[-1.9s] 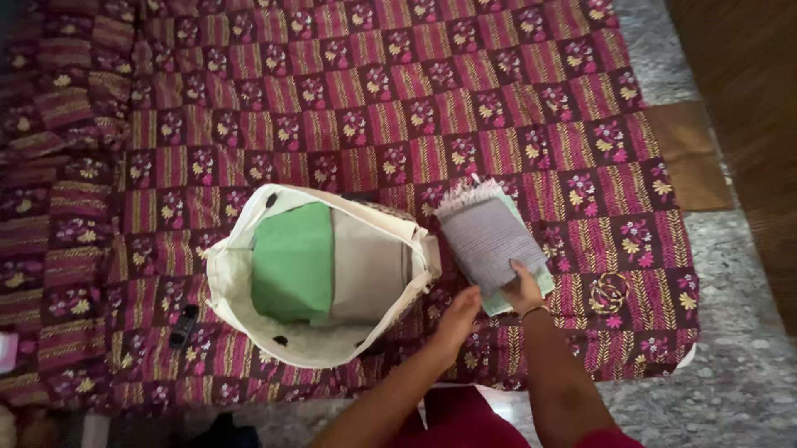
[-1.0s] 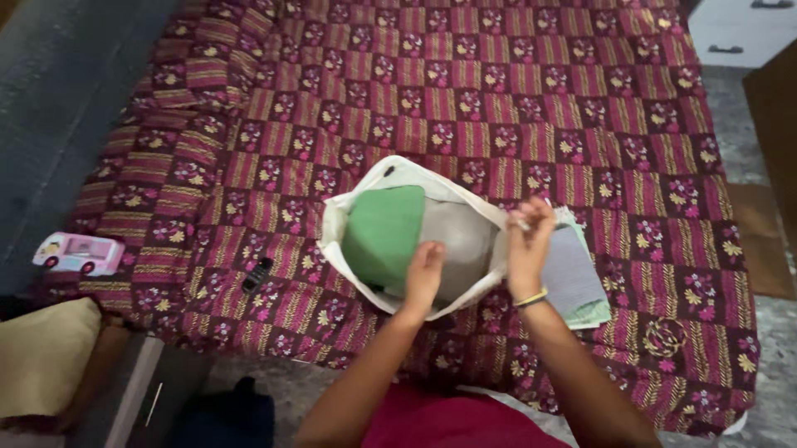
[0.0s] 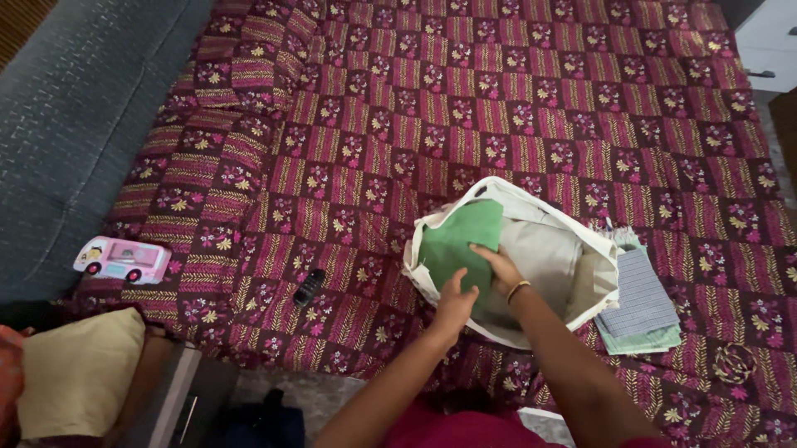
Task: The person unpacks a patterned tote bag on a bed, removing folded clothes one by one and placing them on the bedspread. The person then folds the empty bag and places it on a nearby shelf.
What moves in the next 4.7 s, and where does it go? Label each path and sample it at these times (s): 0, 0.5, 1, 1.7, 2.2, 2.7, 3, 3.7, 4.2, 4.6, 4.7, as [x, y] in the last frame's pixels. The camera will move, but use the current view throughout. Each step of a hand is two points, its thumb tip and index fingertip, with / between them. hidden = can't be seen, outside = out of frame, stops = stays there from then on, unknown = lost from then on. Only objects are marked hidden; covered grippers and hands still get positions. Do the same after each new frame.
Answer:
folded green cloth: [462, 246] [479, 247] [553, 255] [705, 310] [704, 327] [739, 301] [737, 272] [702, 279] [728, 297] stops
folded beige cloth: [540, 265] [540, 265] [540, 265] [540, 265] [540, 265] [540, 265] [540, 265] [540, 265] [540, 265] [520, 261] [524, 258]
left hand: [477, 288]/[465, 268] [483, 272]/[461, 249] [518, 240]/[492, 201] [638, 291]/[635, 269] [649, 311]/[626, 282] [687, 295]/[664, 268] [683, 287]/[680, 261] [647, 327]/[654, 307] [529, 275]/[528, 258] [457, 263]/[441, 252] [467, 261]/[449, 251]
right hand: [474, 247]/[472, 240] [490, 244]/[489, 229] [571, 252]/[563, 228] [736, 316]/[715, 283] outside/[750, 356] [732, 336]/[734, 324] [736, 299]/[737, 289] [726, 297]/[746, 293] [650, 242]/[673, 222] [504, 269]/[490, 244] [495, 285]/[483, 253]

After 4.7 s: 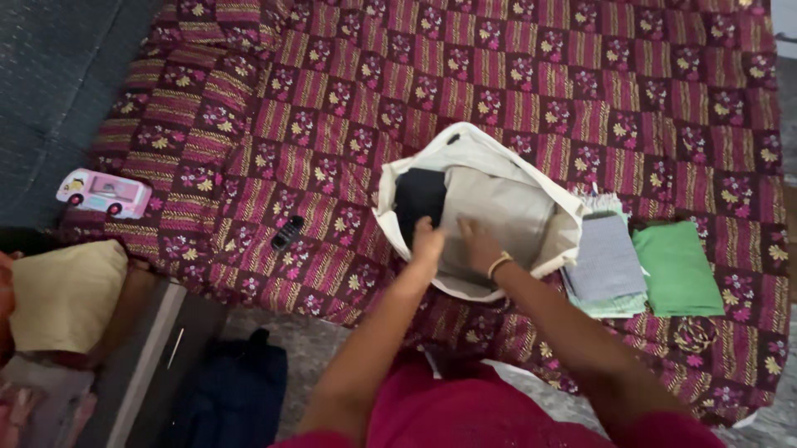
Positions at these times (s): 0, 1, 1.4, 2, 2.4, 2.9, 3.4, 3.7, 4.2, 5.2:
cream patterned tote bag: [476, 213] [476, 213] [476, 213] [476, 213] [476, 213] [476, 213] [472, 208] [468, 210] [421, 211] [367, 222]
folded beige cloth: [494, 224] [500, 230] [482, 215] [545, 218] [626, 293] [718, 320] [689, 298] [655, 300] [642, 297] [523, 233]
left hand: [444, 225]/[430, 214] [483, 241]/[483, 230] [463, 231]/[462, 219] [480, 250]/[486, 217] [579, 271]/[622, 235] [433, 164]/[417, 105] [395, 174]/[382, 153] [376, 166]/[378, 152] [313, 177]/[315, 167] [254, 206]/[248, 200]
right hand: [468, 250]/[460, 217] [493, 252]/[514, 223] [494, 236]/[517, 207] [615, 242]/[712, 164] [675, 295]/[701, 239] [766, 330]/outside [725, 306]/[765, 297] [688, 305]/[720, 299] [679, 304]/[709, 301] [526, 244]/[544, 240]

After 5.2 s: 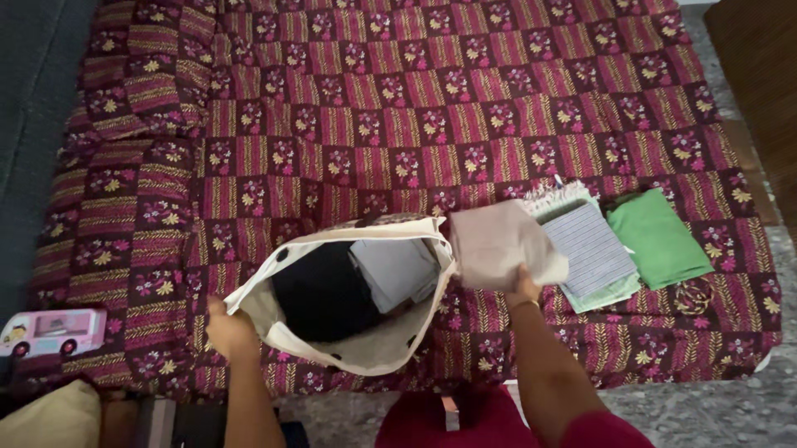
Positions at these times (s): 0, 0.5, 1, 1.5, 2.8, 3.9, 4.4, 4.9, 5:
cream patterned tote bag: [349, 294] [346, 293] [348, 270] [339, 275] stops
folded beige cloth: [503, 246] [504, 263] stops
folded black clothes: [324, 292] [324, 292] [324, 292] [324, 292] [364, 294] [463, 279] [546, 251] [536, 303] [526, 317]
left hand: [229, 307]/[220, 302] [244, 290]/[228, 294] [255, 292]/[253, 290] [307, 343]/[291, 348] [350, 292]/[323, 291] [415, 284]/[426, 246] [529, 215]/[521, 219] [503, 294]/[509, 292] [502, 316]/[503, 308]
right hand: [510, 257]/[525, 247] [479, 277]/[488, 265] [422, 244]/[424, 246] [399, 206]/[406, 198] [417, 301]/[413, 287] [512, 258]/[466, 248] [596, 271]/[568, 257] [568, 311]/[554, 305] [557, 320]/[545, 312]

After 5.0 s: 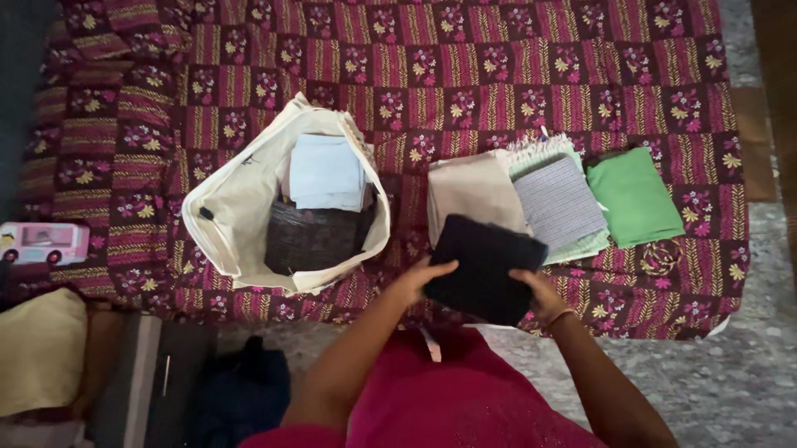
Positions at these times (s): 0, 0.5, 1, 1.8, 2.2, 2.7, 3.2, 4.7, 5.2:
folded black clothes: [484, 269] [477, 228] [462, 126] [426, 138] stops
folded light blue cloth: [327, 172] [327, 172] [327, 172] [327, 172] [326, 183] [333, 180] [339, 185] [451, 92] [465, 90]
left hand: [454, 264]/[461, 258] [408, 229]/[426, 227] [418, 264]/[429, 257] [446, 236]/[457, 231] [321, 191]/[322, 192] [319, 194]/[302, 197] [337, 192]/[322, 169] [406, 81]/[403, 68] [381, 128]/[383, 108]
right hand: [513, 273]/[505, 266] [507, 243]/[494, 236] [488, 141]/[475, 132] [473, 167]/[475, 166] [453, 200]/[447, 197] [417, 215]/[412, 203] [385, 216]/[378, 206] [480, 108]/[484, 90] [483, 109]/[480, 103]

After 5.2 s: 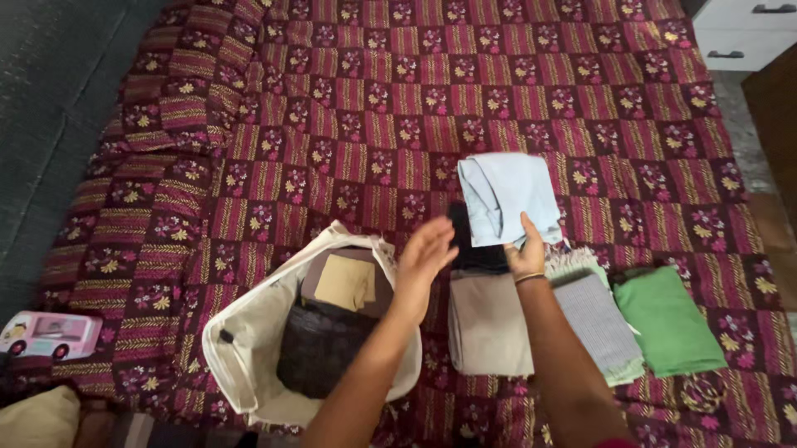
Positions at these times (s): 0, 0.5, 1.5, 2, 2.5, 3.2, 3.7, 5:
folded light blue cloth: [509, 199] [492, 246] [506, 234] stops
folded dark gray patterned cloth: [324, 350] [324, 350] [366, 332] [362, 331] [365, 332] [404, 310] [464, 358] [724, 372]
left hand: [441, 245]/[442, 224] [378, 283]/[388, 273] [337, 329]/[326, 320] [344, 337]/[333, 319] [356, 328]/[346, 305] [324, 359]/[332, 321] [430, 329]/[428, 321] [699, 331]/[688, 312]
right hand: [525, 217]/[521, 209] [497, 245]/[496, 250] [414, 352]/[406, 324] [413, 348]/[405, 315] [411, 346]/[406, 315] [469, 305]/[438, 295] [525, 366]/[509, 337] [745, 402]/[737, 391]

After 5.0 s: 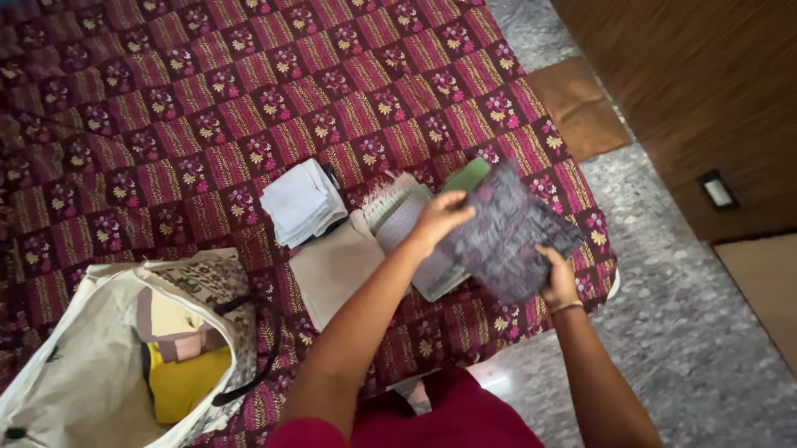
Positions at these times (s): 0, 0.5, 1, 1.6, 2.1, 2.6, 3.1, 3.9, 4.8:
folded dark gray patterned cloth: [511, 233] [488, 185] [486, 203] stops
small folded tan cloth: [174, 311] [174, 311] [174, 311] [220, 298] [217, 295] [213, 301] [195, 303] [297, 211] [290, 222]
left hand: [473, 211]/[468, 198] [418, 257]/[415, 248] [350, 260]/[344, 242] [218, 306]/[222, 300] [218, 302]/[222, 299] [214, 292]/[214, 285] [210, 313]/[188, 286] [236, 313]/[228, 291] [252, 306]/[244, 294]
right hand: [539, 247]/[535, 240] [506, 206]/[537, 191] [384, 221]/[392, 189] [248, 342]/[225, 307] [256, 339]/[241, 304] [259, 337]/[243, 301] [228, 287]/[224, 282] [327, 222]/[303, 210] [252, 260]/[235, 227]

